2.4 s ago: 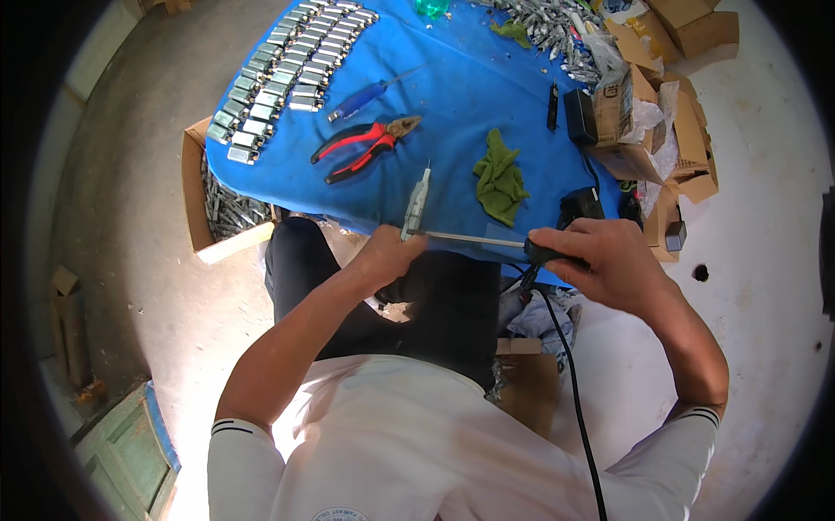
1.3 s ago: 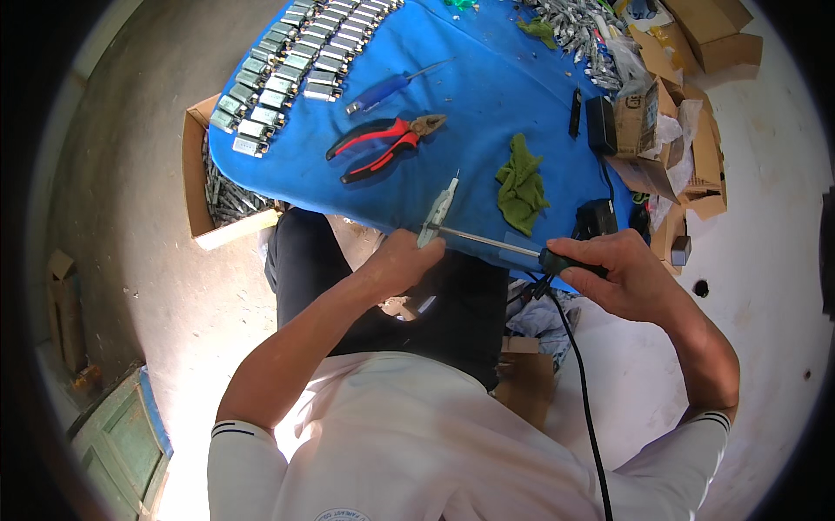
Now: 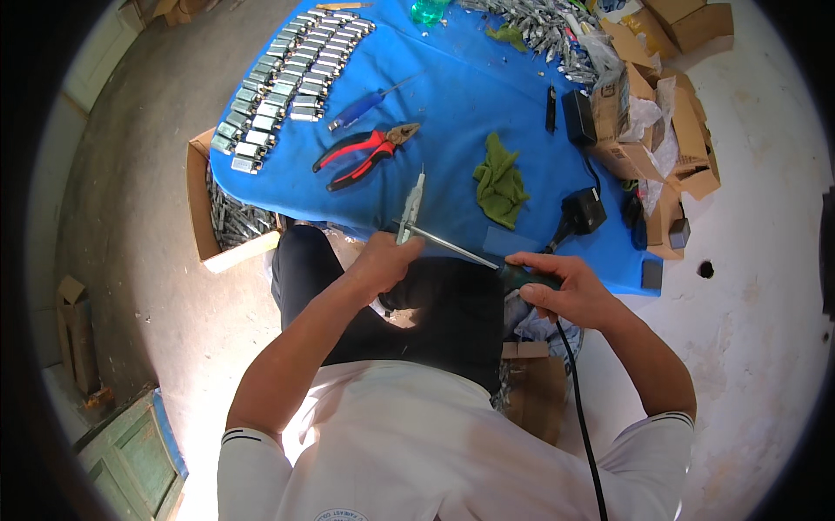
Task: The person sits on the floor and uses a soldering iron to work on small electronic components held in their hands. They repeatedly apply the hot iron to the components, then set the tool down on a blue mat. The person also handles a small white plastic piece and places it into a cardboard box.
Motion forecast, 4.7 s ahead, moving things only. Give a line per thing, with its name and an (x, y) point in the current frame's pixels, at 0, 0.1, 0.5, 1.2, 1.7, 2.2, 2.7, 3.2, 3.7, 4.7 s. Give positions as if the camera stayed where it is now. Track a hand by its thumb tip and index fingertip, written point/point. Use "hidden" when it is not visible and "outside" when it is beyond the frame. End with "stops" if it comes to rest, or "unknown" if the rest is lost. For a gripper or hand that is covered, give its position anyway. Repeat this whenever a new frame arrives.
screwdriver with dark green handle: (491, 264) (494, 262) (514, 254) (503, 230) (503, 227) (485, 254) (487, 240) (474, 263) (481, 247) (487, 217)
slim white and metal component: (411, 211) (419, 214) (410, 212) (407, 211) (405, 213) (401, 211) (398, 211) (396, 213) (398, 214) (384, 209)
left hand: (421, 243)/(408, 265) (422, 244)/(410, 267) (421, 241)/(401, 263) (422, 239)/(404, 261) (419, 243)/(404, 269) (414, 246)/(399, 266) (416, 244)/(401, 265) (416, 248)/(400, 266) (417, 245)/(395, 267) (383, 229)/(379, 264)
right hand: (527, 298)/(514, 261) (532, 296)/(518, 262) (550, 290)/(542, 256) (547, 255)/(531, 225) (543, 242)/(525, 224) (521, 275)/(507, 255) (514, 263)/(507, 240) (509, 274)/(484, 256) (513, 282)/(496, 250) (514, 253)/(507, 226)

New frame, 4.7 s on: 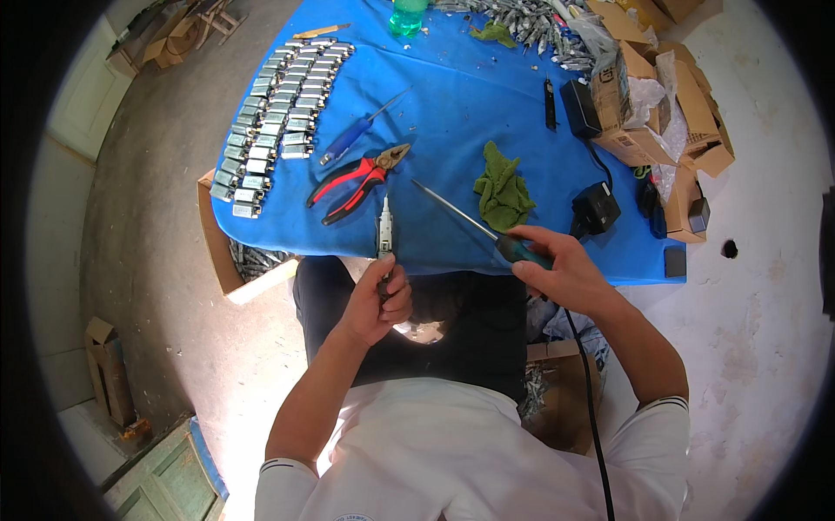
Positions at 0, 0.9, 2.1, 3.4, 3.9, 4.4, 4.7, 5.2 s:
screwdriver with dark green handle: (488, 232) (489, 257) (478, 220) (479, 246) (491, 241) (484, 224) (473, 237) (510, 158)
slim white and metal component: (385, 236) (385, 233) (382, 233) (379, 233) (380, 235) (373, 233) (369, 230) (378, 232)
left hand: (387, 256)/(387, 291) (390, 252)/(391, 291) (395, 249)/(396, 289) (370, 247)/(376, 289) (364, 246)/(373, 289) (359, 245)/(369, 289) (355, 245)/(368, 286) (362, 244)/(373, 286)
right hand: (519, 267)/(511, 239) (540, 269)/(520, 254) (528, 225)/(517, 214) (524, 261)/(508, 238) (537, 258)/(519, 241) (522, 231)/(511, 214) (506, 237)/(494, 236) (533, 185)/(535, 164)

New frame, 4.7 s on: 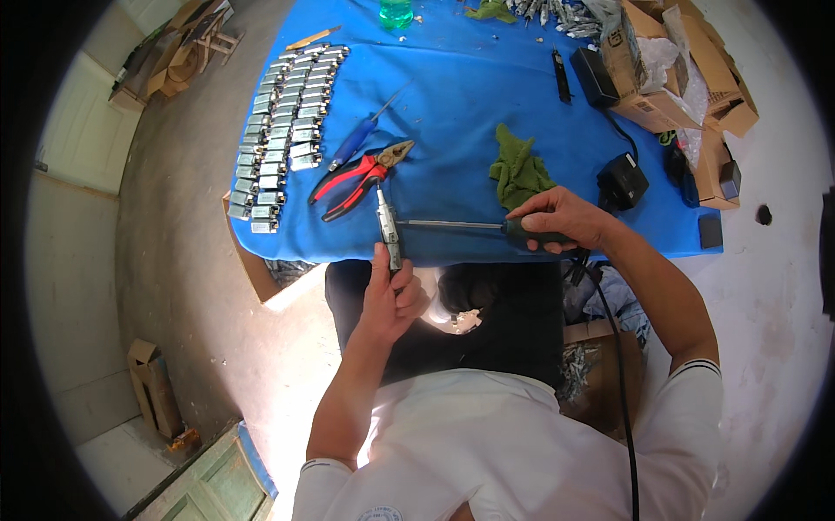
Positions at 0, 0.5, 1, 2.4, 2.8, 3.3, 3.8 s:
screwdriver with dark green handle: (493, 227) (522, 140) (509, 159) stops
slim white and metal component: (388, 231) (396, 232) (416, 235) (435, 241) (451, 243) (457, 248) (472, 251)
left hand: (375, 247)/(392, 287) (382, 245)/(397, 286) (401, 249)/(414, 296) (419, 254)/(427, 301) (429, 255)/(436, 300) (435, 256)/(442, 301) (462, 271)/(453, 306)
right hand: (526, 224)/(515, 223) (549, 166)/(549, 143) (452, 212)/(447, 207) (463, 195)/(463, 204) (455, 216)/(456, 224) (465, 221)/(463, 221) (488, 227)/(477, 226)

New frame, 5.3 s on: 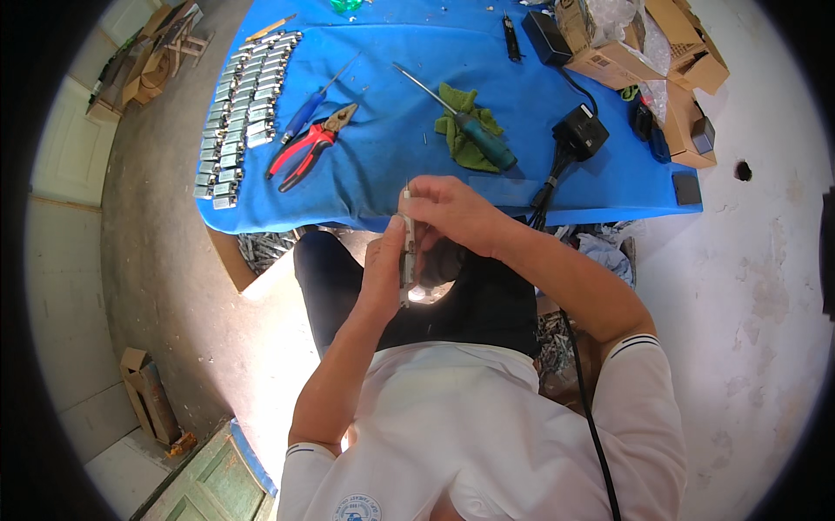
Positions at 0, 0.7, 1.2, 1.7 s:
slim white and metal component: (407, 245) (409, 245) (398, 248) (391, 199)
left hand: (391, 216)/(422, 247) (394, 220)/(419, 241) (387, 212)/(415, 237) (371, 205)/(388, 243)
right hand: (404, 205)/(405, 216) (410, 202)/(414, 215) (399, 198)/(406, 211) (395, 154)/(403, 165)

